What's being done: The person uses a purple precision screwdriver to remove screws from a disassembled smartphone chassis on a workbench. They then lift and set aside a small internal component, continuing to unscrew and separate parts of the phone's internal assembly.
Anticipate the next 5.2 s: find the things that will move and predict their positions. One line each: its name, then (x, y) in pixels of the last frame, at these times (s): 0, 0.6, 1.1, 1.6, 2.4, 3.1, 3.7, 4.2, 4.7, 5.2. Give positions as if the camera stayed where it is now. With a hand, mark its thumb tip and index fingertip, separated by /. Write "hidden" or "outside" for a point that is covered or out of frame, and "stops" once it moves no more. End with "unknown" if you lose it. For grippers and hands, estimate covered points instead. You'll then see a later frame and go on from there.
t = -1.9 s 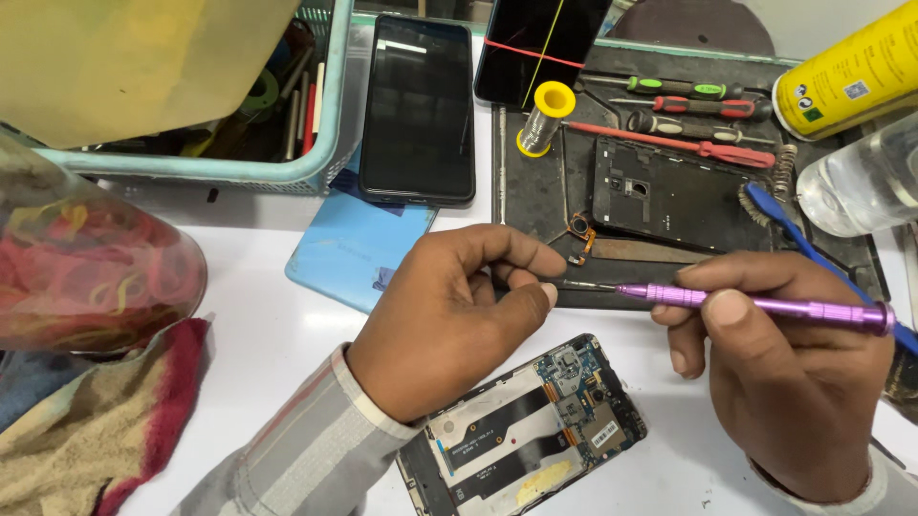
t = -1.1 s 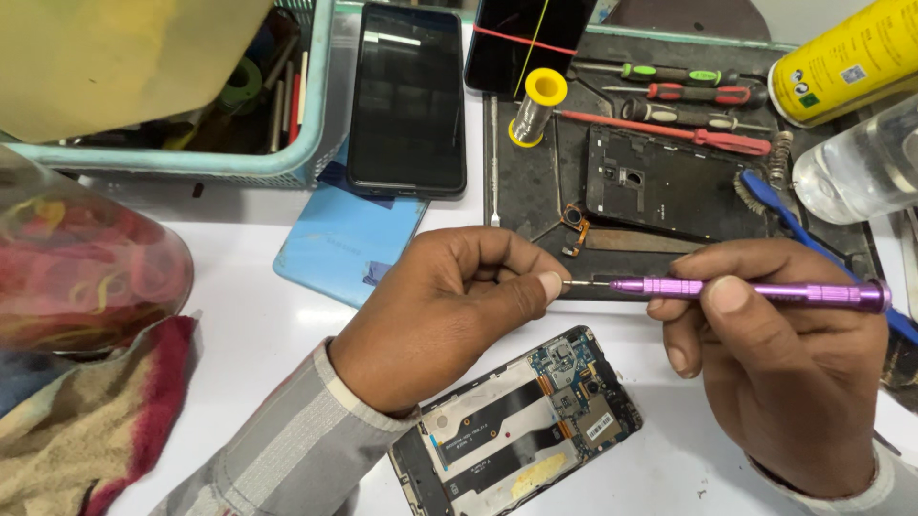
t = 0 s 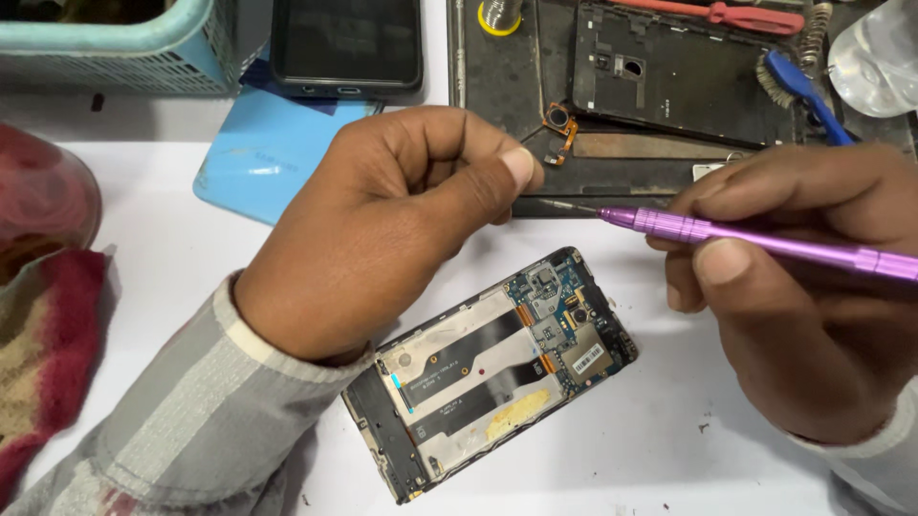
purple precision screwdriver: (760, 244) (767, 249) (775, 240) (767, 240) (711, 205) (779, 236) (792, 227) (789, 235) (787, 253) (789, 250)
left hand: (522, 166)/(526, 196) (494, 141)/(484, 175) (486, 138)/(495, 174) (458, 127)/(472, 173) (492, 114)/(497, 160) (491, 126)/(481, 161) (515, 161)/(514, 188) (527, 181)/(531, 190) (534, 196)/(541, 212) (536, 199)/(542, 215)
right hand: (731, 240)/(737, 194) (715, 233)/(727, 196) (727, 230)/(734, 188) (721, 227)/(728, 191) (746, 204)/(721, 214) (741, 225)/(739, 182) (764, 230)/(751, 187) (763, 231)/(743, 194) (756, 251)/(743, 205) (756, 242)/(743, 196)

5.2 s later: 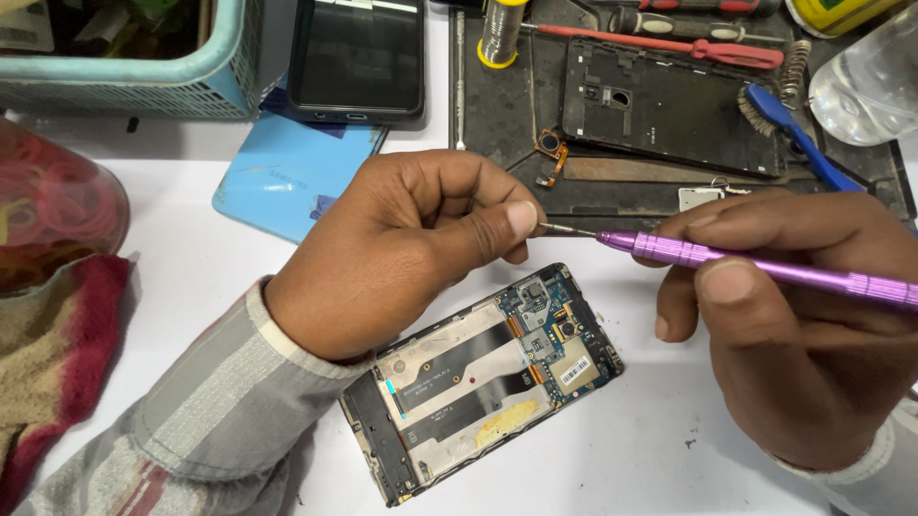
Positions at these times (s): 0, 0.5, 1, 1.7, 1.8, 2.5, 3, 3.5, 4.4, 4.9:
purple precision screwdriver: (763, 268) (762, 263) (761, 249) (765, 242) (763, 240) (755, 243) (763, 243) (753, 237) (752, 234) (758, 231)
left hand: (525, 217)/(533, 232) (531, 223)/(535, 236) (527, 216)/(534, 228) (534, 219)/(538, 227) (534, 220)/(538, 225) (544, 225)/(538, 235) (538, 219)/(536, 228) (529, 210)/(533, 219) stops
right hand: (731, 260)/(720, 217) (718, 247)/(704, 213) (722, 235)/(721, 207) (722, 235)/(718, 213) (720, 229)/(716, 207) (713, 241)/(710, 216) (725, 242)/(709, 211) (719, 229)/(704, 206) (727, 231)/(699, 204) (738, 230)/(715, 201)

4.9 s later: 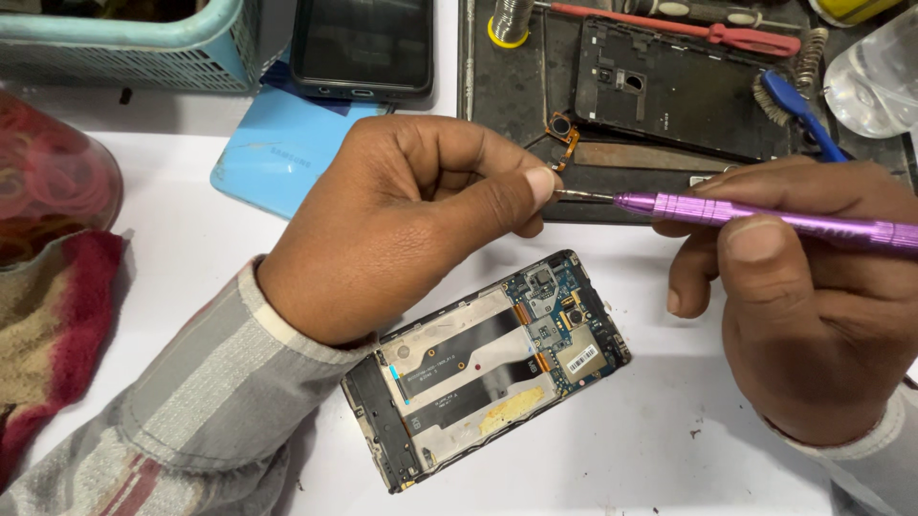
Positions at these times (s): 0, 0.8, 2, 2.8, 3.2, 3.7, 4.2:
purple precision screwdriver: (775, 221) (773, 223) outside outside outside (714, 145) (673, 168)
left hand: (538, 190)/(545, 202) (537, 196)/(544, 206) (420, 69)/(430, 89) (409, 90)/(415, 111) (396, 69)/(398, 103) outside outside
right hand: (754, 219)/(729, 189) (743, 219)/(719, 193) outside outside outside (726, 187)/(689, 173) (672, 217)/(660, 196)

